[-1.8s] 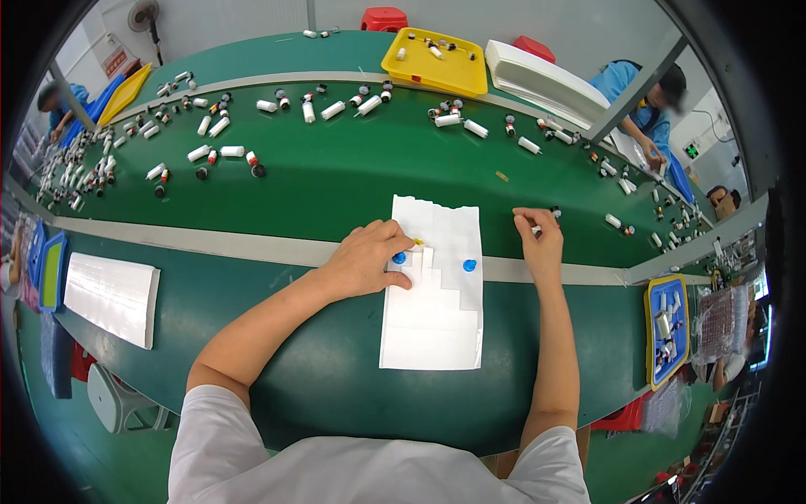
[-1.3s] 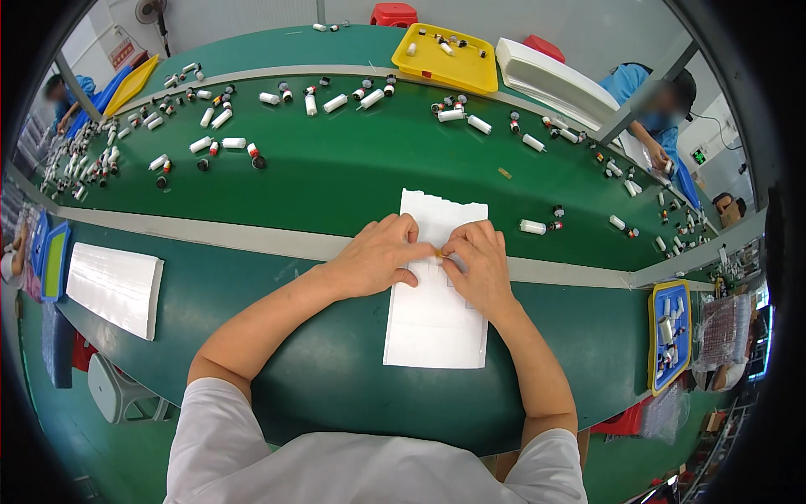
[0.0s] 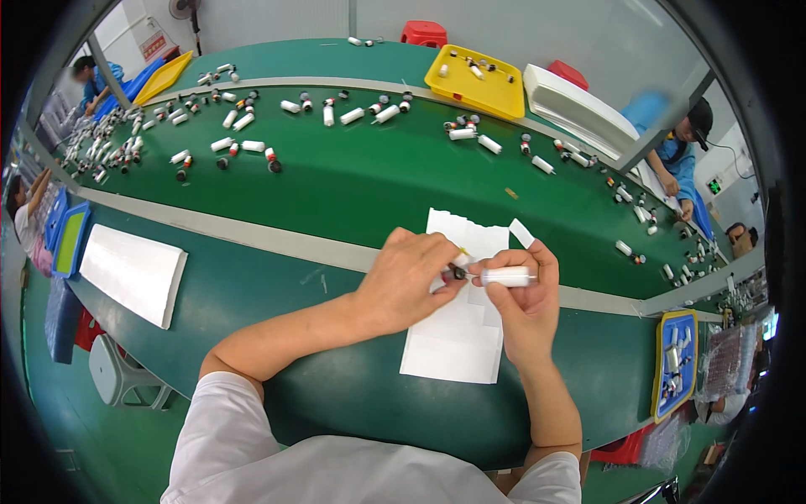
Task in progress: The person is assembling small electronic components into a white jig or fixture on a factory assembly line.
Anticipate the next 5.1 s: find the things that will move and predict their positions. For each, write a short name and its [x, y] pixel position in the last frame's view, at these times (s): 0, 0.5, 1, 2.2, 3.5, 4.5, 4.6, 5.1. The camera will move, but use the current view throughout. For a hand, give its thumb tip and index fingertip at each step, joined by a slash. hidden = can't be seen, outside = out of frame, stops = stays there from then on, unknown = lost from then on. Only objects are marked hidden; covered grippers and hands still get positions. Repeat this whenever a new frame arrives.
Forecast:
white cylindrical component with wired black parts: [504, 276] [527, 267] [524, 275] [510, 241] [455, 200] stops
white cylindrical component with wired black parts: [623, 248] [623, 248] [623, 248] [623, 248] [623, 248] [608, 237] [598, 245] [606, 286]
small white adhesive strip: [521, 233] [539, 232] [522, 243] [531, 278] hidden hidden hidden hidden
small white adhesive strip: hidden hidden hidden hidden hidden [623, 218] [615, 217] [601, 248]
left hand: [457, 283]/[457, 262] [475, 285]/[475, 270] [487, 288]/[480, 269] [513, 299]/[523, 280] [477, 269]/[477, 197] [504, 299]/[524, 253] [518, 298]/[530, 254] [554, 308]/[563, 278]
right hand: [492, 285]/[525, 238] [516, 274]/[541, 236] [525, 270]/[522, 248] [543, 281]/[541, 281] [504, 284]/[506, 268] [605, 242]/[624, 219] [599, 243]/[613, 218] [601, 297]/[608, 249]

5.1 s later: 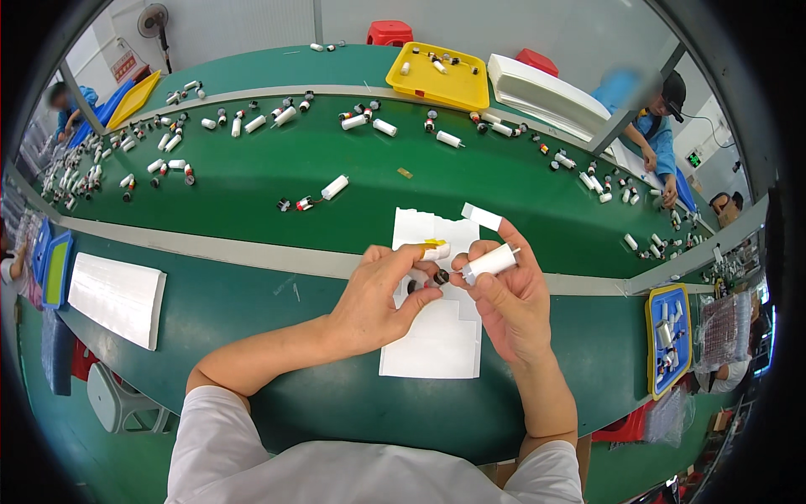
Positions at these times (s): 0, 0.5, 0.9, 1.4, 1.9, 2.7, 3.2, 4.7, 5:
white cylindrical component with wired black parts: [490, 263] [494, 259] [483, 262] [458, 224] [468, 244] [435, 201] [385, 181] stops
white cylindrical component with wired black parts: [631, 242] [631, 242] [631, 242] [631, 242] [631, 242] [631, 242] [631, 242] [582, 208] [541, 277]
small white adhesive strip: [481, 217] [488, 218] [504, 203] [495, 269] [502, 279] hidden hidden hidden hidden
small white adhesive strip: hidden hidden hidden hidden hidden hidden hidden [598, 195] [561, 231]
left hand: [433, 293]/[437, 258] [440, 273]/[448, 257] [457, 304]/[480, 297] [464, 282]/[476, 257] [473, 295]/[486, 269] [393, 200]/[394, 174] [421, 237]/[430, 190] [453, 247]/[463, 212] [514, 309]/[523, 276]
right hand: [484, 277]/[499, 217] [486, 270]/[498, 222] [491, 269]/[518, 216] [504, 272]/[512, 258] [492, 282]/[502, 269] [531, 195]/[550, 167] [562, 186]/[559, 157] [586, 222]/[602, 196] [537, 293]/[567, 230]

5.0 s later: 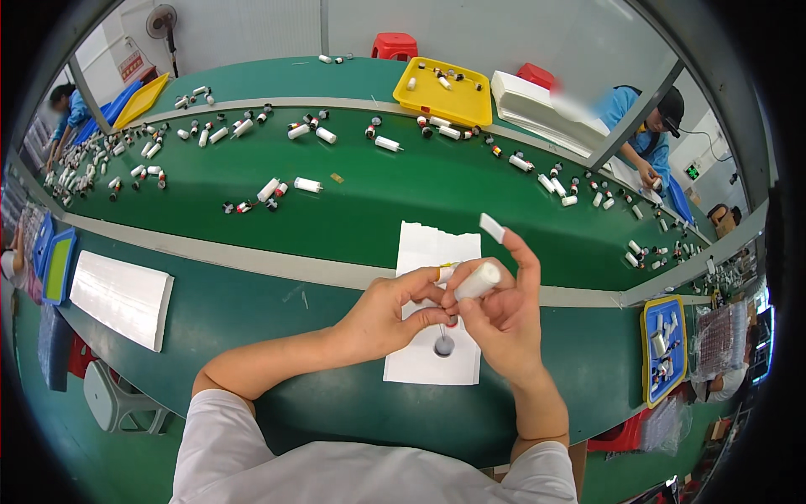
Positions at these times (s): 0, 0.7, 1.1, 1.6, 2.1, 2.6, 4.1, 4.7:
white cylindrical component with wired black parts: [477, 282] [491, 279] [482, 289] [511, 270] [485, 240] [532, 316] [328, 153] [328, 153]
small white adhesive strip: [492, 228] [501, 235] [482, 240] [526, 221] [489, 290] hidden hidden hidden
left hand: [444, 317]/[456, 280] [443, 300]/[436, 279] [455, 305]/[439, 282] [472, 306]/[486, 302] [476, 300]/[485, 273] [483, 306]/[493, 300] [475, 350]/[480, 341] [478, 348]/[484, 338]
right hand: [463, 298]/[501, 228] [476, 288]/[505, 238] [470, 303]/[495, 239] [502, 286]/[525, 225] [507, 289]/[493, 289] [502, 300]/[496, 286] [494, 306]/[494, 291] [495, 315]/[499, 308]

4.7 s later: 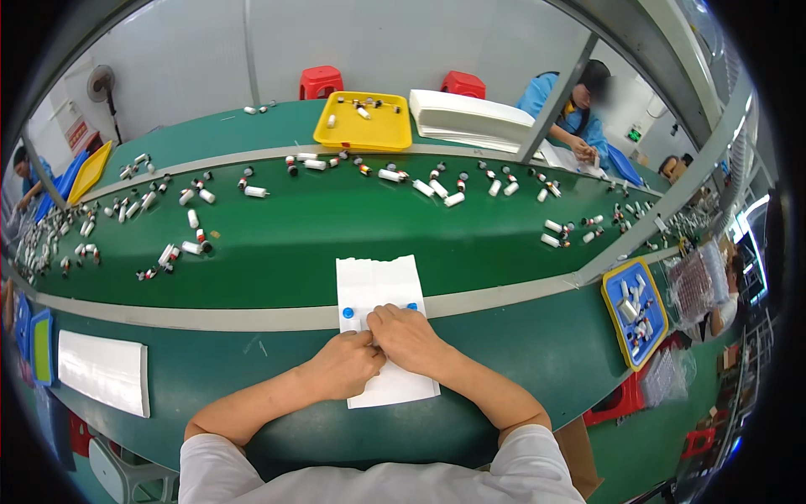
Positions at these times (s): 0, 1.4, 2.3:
white cylindrical component with wired black parts: [549, 239] [549, 239] [448, 266]
small white adhesive strip: hidden [522, 189] [447, 241]
small white adhesive strip: hidden [536, 197] [472, 216]
left hand: [370, 370]/[376, 359] [376, 367]/[387, 355] [417, 309]/[417, 286]
right hand: [385, 335]/[385, 328] [516, 237]/[525, 195] [448, 278]/[471, 222]

